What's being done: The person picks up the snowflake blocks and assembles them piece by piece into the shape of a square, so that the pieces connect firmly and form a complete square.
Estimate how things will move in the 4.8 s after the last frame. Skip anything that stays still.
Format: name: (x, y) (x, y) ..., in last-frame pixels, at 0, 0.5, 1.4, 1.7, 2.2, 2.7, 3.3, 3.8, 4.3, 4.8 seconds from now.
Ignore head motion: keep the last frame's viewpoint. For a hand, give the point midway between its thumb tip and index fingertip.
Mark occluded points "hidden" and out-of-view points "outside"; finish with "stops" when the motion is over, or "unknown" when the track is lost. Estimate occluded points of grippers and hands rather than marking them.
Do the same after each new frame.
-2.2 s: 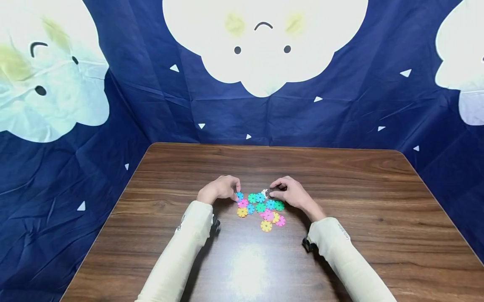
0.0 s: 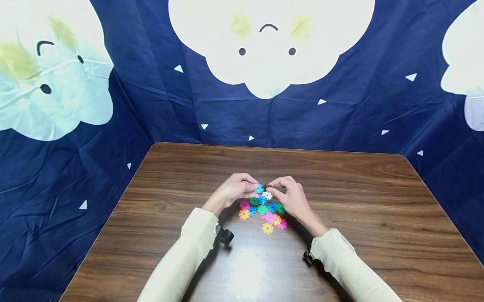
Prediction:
blue snowflake block: (259, 189) (258, 190) (246, 186) (246, 186) (246, 185) (248, 187) stops
brown snowflake block: (266, 187) (265, 188) (255, 186) (254, 185) (254, 185) (257, 187) stops
blue snowflake block: (262, 200) (262, 200) (262, 198) (262, 200) (264, 197) (266, 188) stops
left hand: (252, 187) (252, 187) (240, 183) (240, 183) (240, 183) (242, 185) (242, 187) stops
right hand: (261, 189) (259, 190) (255, 199) (256, 201) (258, 196) (260, 188) stops

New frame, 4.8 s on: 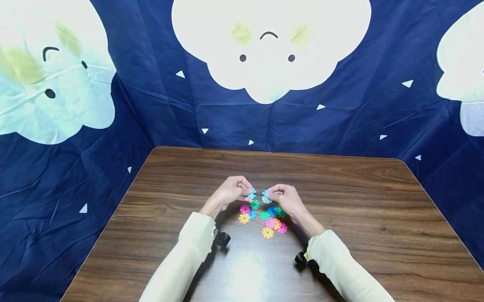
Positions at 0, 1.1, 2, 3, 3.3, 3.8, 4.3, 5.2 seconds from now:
blue snowflake block: (251, 193) (242, 187) (242, 186) (240, 186) (242, 186) (243, 187) (239, 186) (234, 184)
brown snowflake block: (259, 193) (249, 187) (248, 187) (248, 186) (249, 186) (250, 188) (247, 186) (241, 184)
blue snowflake block: (265, 195) (256, 188) (256, 187) (255, 187) (256, 187) (257, 190) (254, 187) (249, 185)
green snowflake block: (255, 205) (255, 205) (255, 204) (265, 187) (265, 186) (264, 189) (263, 188) (258, 186)
left hand: (245, 191) (236, 185) (236, 184) (235, 183) (236, 183) (237, 185) (234, 184) (228, 182)
right hand: (260, 195) (257, 191) (248, 205) (261, 187) (260, 188) (259, 191) (260, 191) (276, 210)

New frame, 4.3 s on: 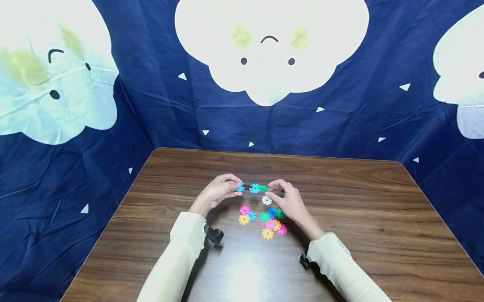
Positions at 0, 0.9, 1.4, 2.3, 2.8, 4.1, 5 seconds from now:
green snowflake block: (280, 214) (283, 208) (275, 194) (273, 195) stops
right hand: (261, 192) (276, 210) (269, 195) (268, 195) (267, 196) stops

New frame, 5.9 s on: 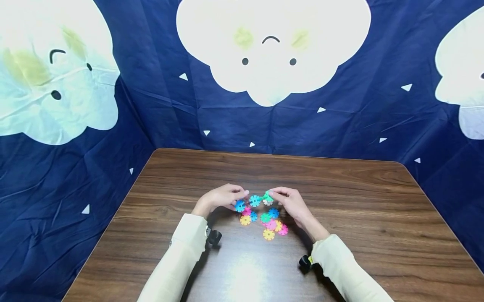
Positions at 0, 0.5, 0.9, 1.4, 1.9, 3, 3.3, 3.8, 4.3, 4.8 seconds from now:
blue snowflake block: (240, 206) (240, 221) (238, 220) (241, 223) (241, 224) (250, 230) (250, 231) (250, 234) (247, 230) (247, 230)
brown snowflake block: (247, 203) (246, 216) (243, 214) (244, 214) (244, 216) (251, 221) (251, 222) (251, 225) (248, 222) (248, 221)
blue snowflake block: (255, 200) (253, 210) (248, 207) (247, 206) (248, 207) (253, 213) (253, 214) (253, 216) (250, 213) (250, 212)
green snowflake block: (262, 198) (259, 205) (252, 200) (252, 200) (251, 200) (254, 204) (254, 205) (254, 208) (251, 205) (251, 204)
green snowflake block: (268, 197) (265, 200) (256, 193) (253, 191) (253, 192) (256, 198) (256, 198) (257, 202) (253, 199) (253, 199)
green snowflake block: (265, 217) (265, 217) (265, 217) (266, 218) (266, 195) (262, 197) stops
left hand: (241, 197) (253, 204) (246, 198) (245, 195) (245, 194) (247, 198) (248, 199) (248, 201) (244, 199) (244, 199)
right hand: (262, 193) (257, 196) (259, 212) (261, 219) (259, 199) (258, 199) (257, 200) (256, 202) (260, 204) (267, 214)

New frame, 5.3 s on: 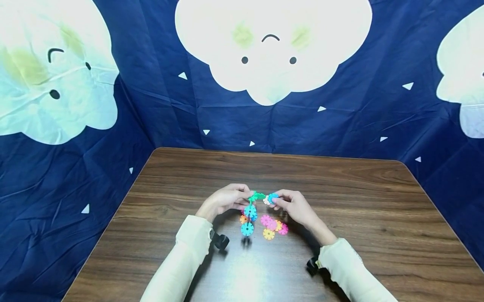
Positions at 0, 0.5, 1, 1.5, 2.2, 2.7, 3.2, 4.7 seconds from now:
blue snowflake block: (272, 198) (272, 199) (271, 199) (270, 200) (267, 198) stops
pink snowflake block: (271, 224) (271, 224) (271, 224) (271, 224) (271, 224) (271, 224) (272, 224) (275, 199)
right hand: (265, 201) (265, 198) (265, 197) (263, 198) (260, 196) (262, 196) (265, 226) (270, 200)

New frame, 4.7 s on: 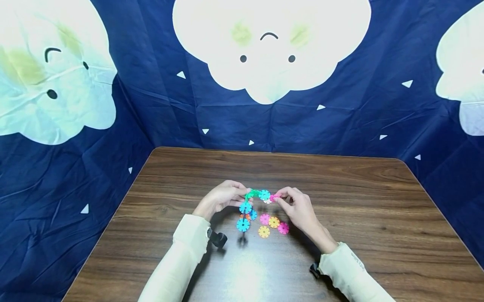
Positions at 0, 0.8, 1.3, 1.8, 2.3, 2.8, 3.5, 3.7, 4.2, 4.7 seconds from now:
yellow snowflake block: (275, 222) (275, 222) (275, 222) (274, 221) (276, 205) (278, 200) (277, 199) (276, 197) stops
right hand: (269, 199) (266, 202) (266, 206) (268, 223) (272, 206) (275, 199) (274, 198) (274, 196) stops

